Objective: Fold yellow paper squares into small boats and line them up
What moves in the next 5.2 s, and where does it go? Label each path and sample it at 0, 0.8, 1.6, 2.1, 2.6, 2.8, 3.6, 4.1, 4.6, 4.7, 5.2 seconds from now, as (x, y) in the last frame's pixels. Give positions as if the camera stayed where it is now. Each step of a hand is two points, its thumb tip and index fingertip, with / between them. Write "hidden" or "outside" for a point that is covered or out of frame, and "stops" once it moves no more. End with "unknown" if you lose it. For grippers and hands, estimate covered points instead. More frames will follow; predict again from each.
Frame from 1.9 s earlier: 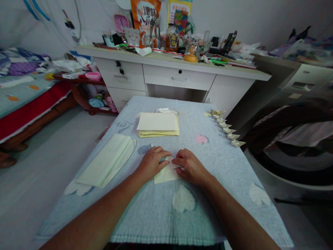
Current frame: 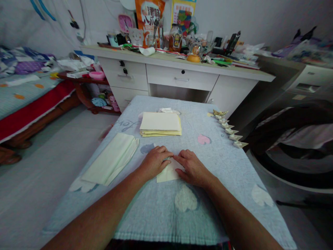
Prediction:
pale yellow folded paper: (170, 170) (174, 171) (171, 170) (175, 162) (177, 156) stops
left hand: (170, 161)/(174, 157) (169, 162)/(174, 158) (169, 158)/(175, 152) (168, 151)/(165, 151) (167, 149)/(166, 148) (168, 151)/(168, 150) (166, 159)/(172, 160) (163, 161)/(169, 161) (167, 159)/(168, 162) stops
right hand: (177, 171)/(172, 160) (193, 185)/(188, 173) (181, 163)/(182, 163) (188, 153)/(192, 144) (176, 163)/(180, 158) (180, 159)/(182, 159) (179, 163)/(179, 162) (177, 164)/(177, 165) (179, 160)/(182, 164) stops

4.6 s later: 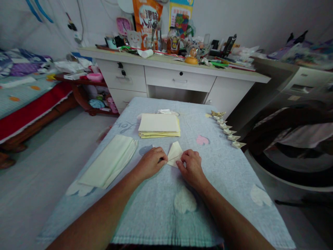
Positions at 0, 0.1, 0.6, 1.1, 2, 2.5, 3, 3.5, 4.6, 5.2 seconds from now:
left hand: (166, 161)/(167, 164) (166, 161)/(167, 164) (165, 161)/(167, 164) (168, 162)/(172, 158) stops
right hand: (178, 161)/(181, 165) (178, 161)/(181, 165) (178, 161)/(181, 164) (179, 161)/(181, 164) (180, 160)/(182, 163) (180, 161)/(182, 160) (173, 162)/(176, 161) (172, 162)/(177, 160) (173, 162)/(176, 161) (178, 165)/(179, 150)

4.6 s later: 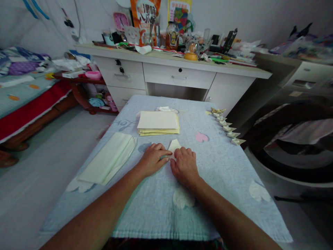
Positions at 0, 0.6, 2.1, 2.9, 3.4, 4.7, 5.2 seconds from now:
pale yellow folded paper: (174, 150) (175, 152) (173, 150) (174, 150) (178, 157) (172, 166) (170, 161)
left hand: (168, 158)/(172, 154) (167, 159)/(172, 154) (169, 159)/(170, 154) (169, 159)/(165, 155) (169, 160)/(168, 159) (171, 154)/(169, 148) (168, 148)/(169, 152)
right hand: (172, 159)/(176, 158) (177, 162)/(178, 147) (175, 160)/(172, 152) (177, 159)/(178, 143) (179, 153)/(186, 137) (179, 156)/(181, 156) (178, 156)/(179, 156)

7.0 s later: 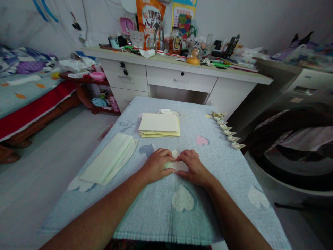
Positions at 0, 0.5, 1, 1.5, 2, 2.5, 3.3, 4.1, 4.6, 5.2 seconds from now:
left hand: (174, 171)/(177, 163) (174, 172)/(177, 164) (173, 169)/(176, 164) (173, 175)/(177, 164) (172, 163)/(172, 166) (174, 167)/(176, 163) (176, 163)/(176, 164) (169, 163)/(168, 163) (170, 163)/(168, 162) (161, 160)/(161, 156)
right hand: (177, 173)/(177, 163) (178, 171)/(178, 163) (181, 171)/(178, 163) (182, 165)/(178, 165) (183, 162)/(182, 164) (183, 162)/(183, 163) (186, 162)/(186, 163) (186, 159)/(187, 161) (180, 164)/(176, 164) (171, 163)/(176, 162)

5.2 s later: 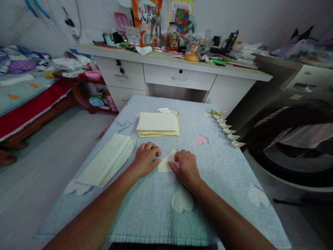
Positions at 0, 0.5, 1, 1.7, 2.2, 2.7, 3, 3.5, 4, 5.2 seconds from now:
pale yellow folded paper: (169, 162) (171, 162) (174, 162) (174, 163) (177, 153) (185, 151) (187, 152) (172, 162) (174, 160) (174, 158)
left hand: (160, 160)/(160, 157) (165, 163)/(165, 160) (162, 163)/(165, 160) (164, 163)/(168, 157) (173, 158)/(174, 154) (176, 162)/(175, 157) (177, 165)/(175, 157) (169, 166)/(171, 163) (168, 169)/(170, 169) (166, 162)/(163, 166)
right hand: (170, 163)/(176, 162) (173, 163)/(179, 161) (190, 162)/(195, 154) (183, 163)/(184, 159) (184, 157)/(187, 149) (184, 155)/(182, 149) (190, 156)/(189, 155) (181, 165)/(177, 164) (183, 168)/(176, 164) (186, 157)/(187, 158)

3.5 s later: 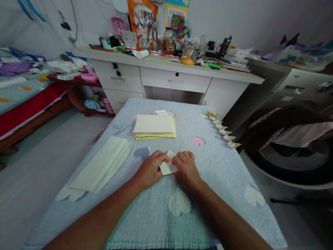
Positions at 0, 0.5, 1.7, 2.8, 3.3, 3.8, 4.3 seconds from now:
pale yellow folded paper: (169, 164) (171, 162) (171, 160) (170, 160) (170, 160) (173, 159) (172, 158)
left hand: (166, 168)/(168, 165) (165, 172)/(167, 172) (163, 164)/(160, 168) (161, 164)/(158, 168) (159, 165)/(163, 160) (163, 168)/(175, 166) (164, 168)/(175, 166)
right hand: (178, 167)/(174, 166) (180, 170)/(173, 166) (183, 159)/(184, 160) (183, 159)/(185, 161) (183, 159)/(186, 161) (185, 158)/(187, 157) (179, 160)/(176, 161)

